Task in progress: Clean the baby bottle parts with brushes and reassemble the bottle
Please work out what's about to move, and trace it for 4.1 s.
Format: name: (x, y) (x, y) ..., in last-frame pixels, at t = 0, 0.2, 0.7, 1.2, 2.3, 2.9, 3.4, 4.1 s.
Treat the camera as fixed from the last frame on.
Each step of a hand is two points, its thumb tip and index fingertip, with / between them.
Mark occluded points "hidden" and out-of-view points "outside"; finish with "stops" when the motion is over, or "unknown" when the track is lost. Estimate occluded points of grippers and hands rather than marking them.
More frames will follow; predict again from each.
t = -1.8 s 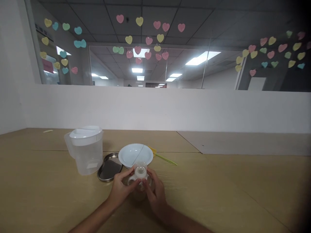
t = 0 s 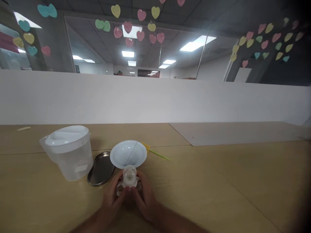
clear plastic bottle cap: (129, 173) (129, 174) (129, 175) (128, 177) (120, 171) (126, 154) hidden hidden
baby bottle with white handles: (129, 186) (129, 186) (130, 188) (128, 189) (127, 191) (126, 192) (127, 191) (127, 189)
left hand: (126, 186)/(124, 171) (127, 187)/(125, 172) (126, 188)/(124, 171) (127, 188)/(126, 173) (121, 180)/(119, 166) (127, 156)/(128, 152) unknown
right hand: (134, 188)/(133, 173) (134, 189)/(133, 174) (135, 189)/(135, 173) (127, 199)/(131, 177) (125, 201)/(128, 179) stops

